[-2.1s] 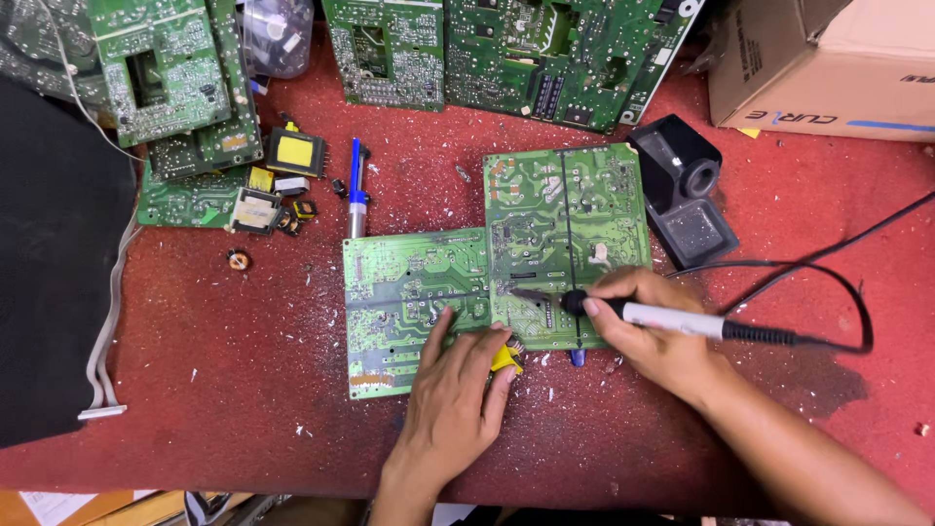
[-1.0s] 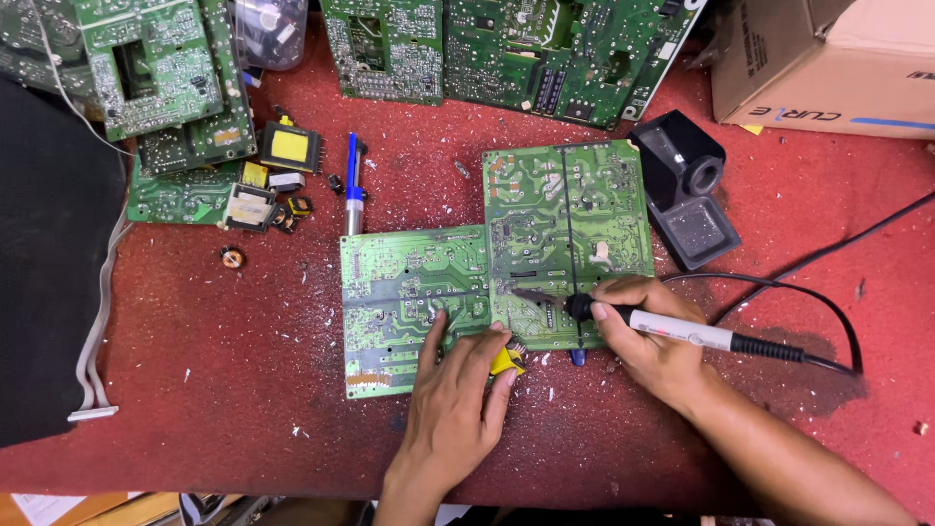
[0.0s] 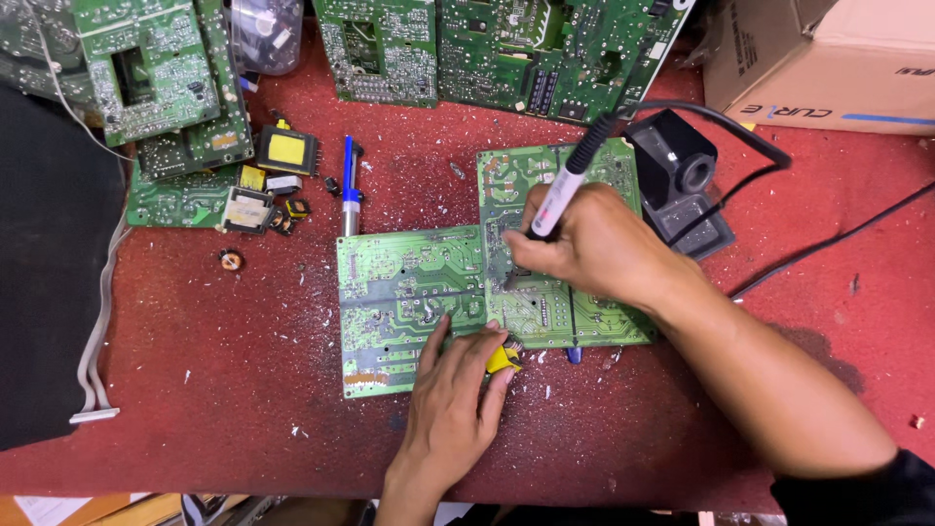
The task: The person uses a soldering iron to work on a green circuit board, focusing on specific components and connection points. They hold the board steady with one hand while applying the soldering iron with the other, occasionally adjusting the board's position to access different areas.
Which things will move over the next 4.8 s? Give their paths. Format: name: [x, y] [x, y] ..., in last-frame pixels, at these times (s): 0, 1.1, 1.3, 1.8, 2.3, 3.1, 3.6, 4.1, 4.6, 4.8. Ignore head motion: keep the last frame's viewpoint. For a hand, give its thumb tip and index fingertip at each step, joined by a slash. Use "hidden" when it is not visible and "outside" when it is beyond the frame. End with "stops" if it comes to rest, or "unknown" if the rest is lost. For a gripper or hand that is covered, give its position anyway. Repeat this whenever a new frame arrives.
white and black soldering iron: [555, 205] [756, 268] [757, 268] [661, 355] [690, 333] [723, 259] [724, 279] [710, 372] [704, 387] [704, 387]
green circuit board with black stripe: [564, 244] [564, 244] [564, 244] [567, 245] [581, 232] [568, 198] [573, 207] [576, 256] [583, 263] [580, 269]
small yellow transformer: [501, 357] [500, 301] [507, 296] [309, 262] [296, 263] stops
left hand: [509, 371]/[505, 335] [508, 312]/[515, 297] [516, 310]/[505, 276] [311, 262]/[285, 251] [349, 317]/[334, 304] [535, 231]/[515, 202] [561, 255]/[518, 226] [559, 351]/[502, 259] [582, 364]/[507, 261] [586, 371]/[514, 269]
right hand: [504, 240]/[542, 244] [674, 255]/[684, 266] [676, 256]/[688, 264] [609, 339]/[611, 319] [622, 307]/[629, 294] [634, 240]/[650, 208] [641, 263]/[663, 228] [632, 355]/[657, 328] [632, 364]/[656, 345] [633, 366]/[656, 347]

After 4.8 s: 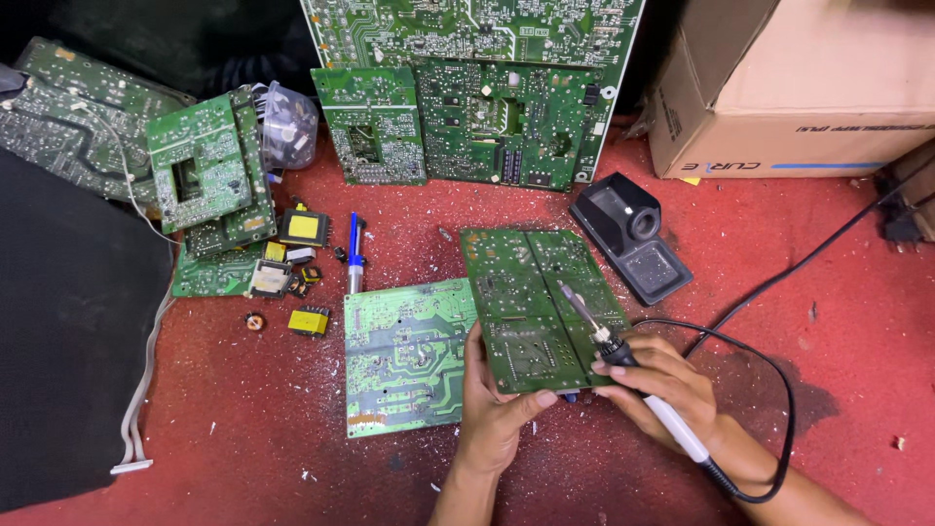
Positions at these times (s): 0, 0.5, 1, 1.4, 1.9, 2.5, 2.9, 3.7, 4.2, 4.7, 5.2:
white and black soldering iron: [657, 406] [648, 414] [637, 420] [642, 420] [642, 418] [648, 422] [643, 426] [658, 421] [711, 376] [693, 391] [702, 390]
green circuit board with black stripe: [545, 310] [546, 320] [543, 324] [544, 330] [543, 327] [548, 327] [544, 331] [547, 331] [576, 307] [565, 321] [561, 324]
left hand: [552, 397]/[492, 315] [557, 414]/[487, 325] [564, 418]/[484, 327] [569, 413]/[493, 331] [569, 410]/[489, 330] [564, 413]/[486, 326] [563, 412]/[482, 330] [575, 419]/[487, 332] [541, 344]/[519, 265] [544, 360]/[492, 267] [477, 320]/[491, 306]
right hand: [598, 393]/[611, 372] [590, 406]/[599, 380] [585, 411]/[594, 386] [589, 409]/[599, 382] [590, 409]/[598, 382] [592, 413]/[603, 390] [587, 418]/[597, 393] [600, 410]/[611, 387] [649, 366]/[664, 338] [627, 386]/[643, 361] [637, 386]/[653, 363]

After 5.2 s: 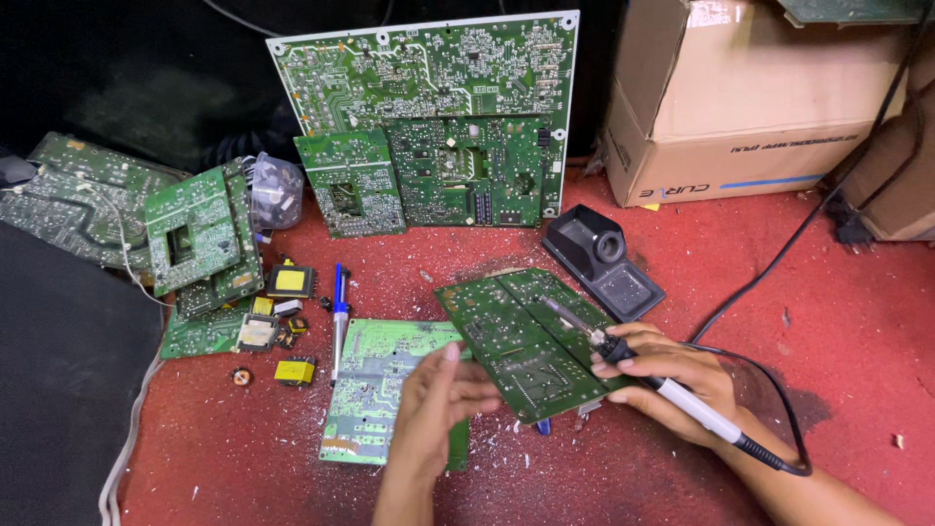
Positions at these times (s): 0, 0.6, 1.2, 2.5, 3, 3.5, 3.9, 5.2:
white and black soldering iron: [675, 392] [669, 359] [531, 482] [603, 488] outside [583, 503] [599, 477] [583, 502]
green circuit board with black stripe: [532, 340] [460, 308] [425, 374] [484, 402] stops
left hand: [456, 351]/[472, 340] [484, 376]/[475, 364] [515, 401]/[483, 375] unknown
right hand: [614, 398]/[623, 369] [610, 362]/[640, 307] [467, 492]/[491, 429] [555, 511]/[550, 466] outside/[499, 494] [537, 514]/[535, 463] [542, 501]/[546, 435] [531, 522]/[536, 470]

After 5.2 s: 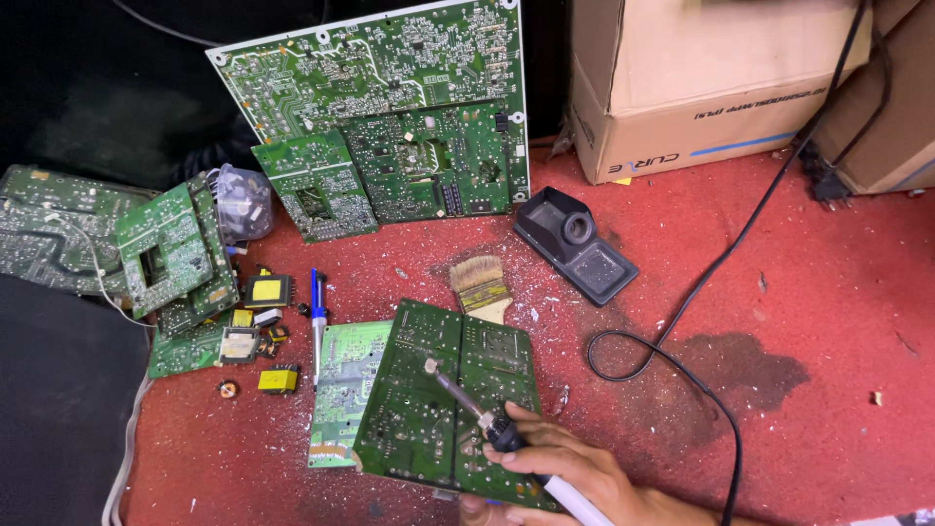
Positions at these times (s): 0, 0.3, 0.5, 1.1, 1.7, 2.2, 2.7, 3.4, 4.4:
white and black soldering iron: [558, 488] [558, 470] [562, 463] [630, 312] [622, 289] [594, 278] [582, 267] [596, 302] [624, 300]
green circuit board with black stripe: [451, 397] [458, 387] [446, 378] [433, 342] [433, 331] [438, 351] [437, 336] stops
right hand: [510, 511]/[509, 461] [514, 505]/[513, 439] [518, 501]/[513, 428] [600, 308]/[579, 279] [582, 293]/[567, 278] [562, 288]/[555, 306] [547, 278]/[542, 297] [547, 307]/[552, 302] [601, 289]/[590, 297]

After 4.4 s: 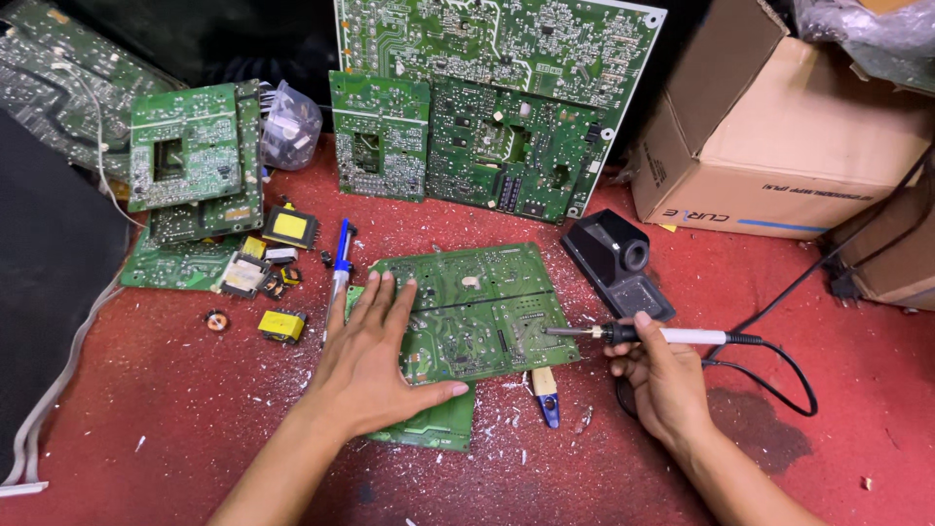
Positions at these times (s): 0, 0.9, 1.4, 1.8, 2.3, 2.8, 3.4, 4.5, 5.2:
white and black soldering iron: [660, 335] [672, 331] [674, 332] [673, 333] [674, 338] [658, 362] [650, 363] [705, 356] [710, 357]
left hand: [467, 388]/[413, 280] [462, 373]/[409, 278] [457, 366]/[401, 273] [451, 369]/[393, 276] [452, 383]/[398, 280] [468, 397]/[413, 288] stops
right hand: [641, 318]/[623, 324] [651, 320]/[646, 319] [651, 318]/[644, 318] [656, 319]/[643, 316] [652, 324]/[641, 325] [611, 352]/[608, 334] [607, 348]/[602, 341] [658, 336]/[653, 340] [658, 338]/[654, 346]

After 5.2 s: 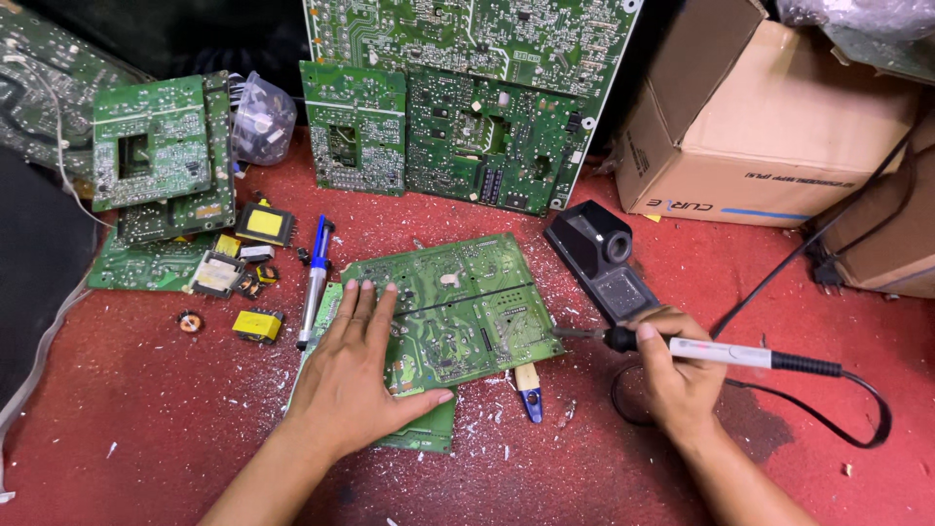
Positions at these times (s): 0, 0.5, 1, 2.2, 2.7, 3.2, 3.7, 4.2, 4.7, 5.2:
white and black soldering iron: [691, 349] [684, 360] [683, 367] [726, 349] [711, 360] [694, 361] [675, 356] [649, 364] [650, 357] [718, 347]
green circuit board with black stripe: [453, 313] [450, 313] [449, 313] [437, 276] [440, 278] [443, 290] [448, 294] [450, 298] [451, 298] [445, 269]
left hand: [450, 394]/[389, 285] [453, 391]/[391, 286] [453, 392]/[390, 284] [395, 303]/[375, 293] [401, 309]/[382, 297] [423, 343]/[395, 321] [439, 358]/[409, 332] [445, 382]/[417, 350] [445, 378]/[417, 346] [410, 301]/[395, 286]
right hand: [639, 331]/[635, 339] [633, 341]/[630, 346] [634, 344]/[632, 347] [688, 317]/[681, 315] [663, 341]/[676, 328] [652, 343]/[655, 332] [629, 340]/[636, 329] [599, 346]/[609, 342] [606, 341]/[614, 337] [681, 321]/[682, 320]

